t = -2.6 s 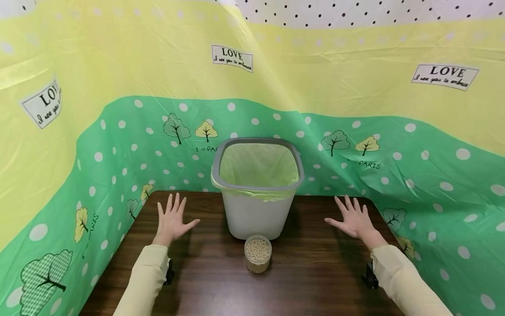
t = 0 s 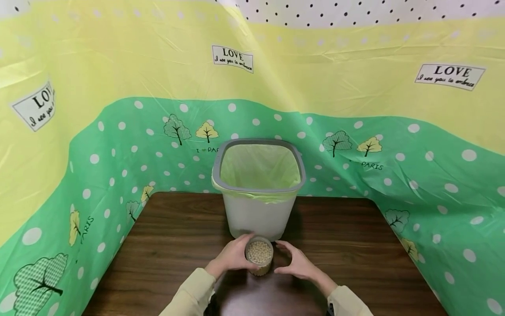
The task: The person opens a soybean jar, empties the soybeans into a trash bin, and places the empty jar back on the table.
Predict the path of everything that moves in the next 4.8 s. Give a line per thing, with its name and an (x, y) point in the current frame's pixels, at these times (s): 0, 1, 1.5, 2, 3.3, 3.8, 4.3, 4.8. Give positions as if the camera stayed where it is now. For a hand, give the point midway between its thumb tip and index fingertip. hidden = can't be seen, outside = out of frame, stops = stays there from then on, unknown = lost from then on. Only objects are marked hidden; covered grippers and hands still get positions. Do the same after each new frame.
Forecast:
clear plastic jar: (259, 259) (259, 257) (262, 247) (264, 244) (265, 248) (267, 243) (268, 241) (269, 234)
round translucent jar lid: (259, 251) (259, 249) (260, 239) (259, 235) (260, 237) (263, 232) (265, 229) (268, 222)
left hand: (265, 251) (266, 251) (266, 241) (265, 238) (267, 238) (265, 232) (263, 228) (264, 224)
right hand: (283, 256) (270, 255) (274, 244) (273, 239) (272, 242) (276, 240) (277, 235) (278, 230)

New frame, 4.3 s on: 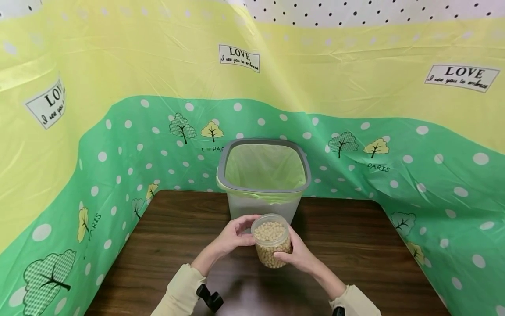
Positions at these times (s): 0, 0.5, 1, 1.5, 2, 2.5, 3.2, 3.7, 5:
clear plastic jar: (272, 242) (273, 236) (272, 238) (274, 239) (275, 239) (273, 237) (273, 242) (273, 241) (283, 235)
round translucent jar lid: (270, 230) (273, 224) (270, 227) (272, 228) (273, 227) (271, 226) (270, 229) (269, 230) (250, 220)
left hand: (267, 230) (268, 226) (268, 227) (269, 224) (267, 226) (270, 226) (268, 230) (270, 229) (250, 221)
right hand: (282, 237) (283, 231) (280, 235) (282, 235) (284, 234) (282, 234) (281, 239) (281, 239) (292, 234)

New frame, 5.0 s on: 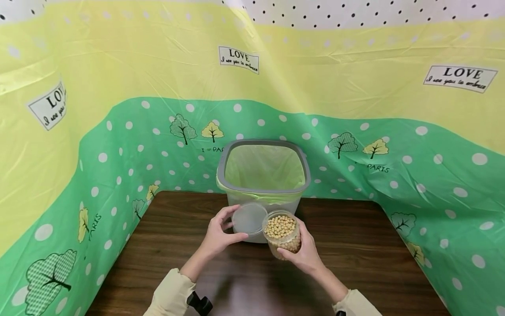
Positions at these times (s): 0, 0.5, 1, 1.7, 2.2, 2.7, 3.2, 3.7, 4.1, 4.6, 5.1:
clear plastic jar: (282, 235) (290, 236) (292, 241) (295, 244) (298, 242) (302, 239) (309, 231) (315, 222) (323, 209) (328, 182) (320, 159)
round translucent jar lid: (249, 219) (223, 231) (216, 247) (219, 262) stops
left hand: (250, 221) (225, 233) (219, 247) (223, 265) (221, 266) (220, 258) (218, 205) (230, 176) stops
right hand: (292, 233) (300, 235) (302, 240) (305, 244) (308, 241) (313, 239) (321, 231) (327, 222) (335, 209) (340, 181) (331, 157)

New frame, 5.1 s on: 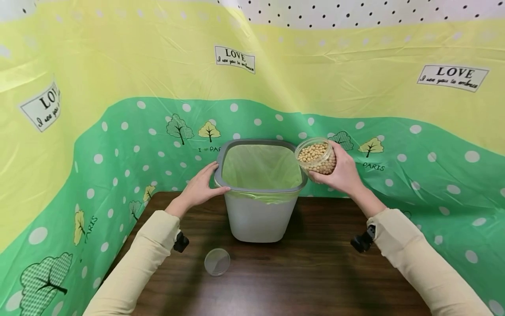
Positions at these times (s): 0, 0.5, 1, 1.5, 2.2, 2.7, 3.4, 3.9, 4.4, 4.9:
clear plastic jar: (316, 158) (309, 154) (307, 156) (308, 155) (308, 152) (307, 152) (307, 152) (307, 151) (303, 151) (299, 154)
right hand: (327, 156) (318, 154) (318, 157) (319, 156) (319, 153) (319, 153) (319, 153) (318, 152) (315, 153) (311, 155)

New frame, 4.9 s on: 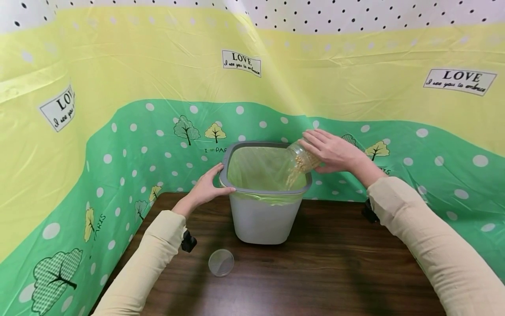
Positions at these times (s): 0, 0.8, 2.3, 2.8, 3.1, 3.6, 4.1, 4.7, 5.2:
clear plastic jar: (304, 155) (299, 157) (297, 161) (307, 152) (322, 155) (341, 175) (341, 209) (335, 238) (329, 246)
right hand: (316, 156) (308, 157) (307, 160) (319, 152) (334, 154) (350, 175) (352, 207) (347, 237) (341, 246)

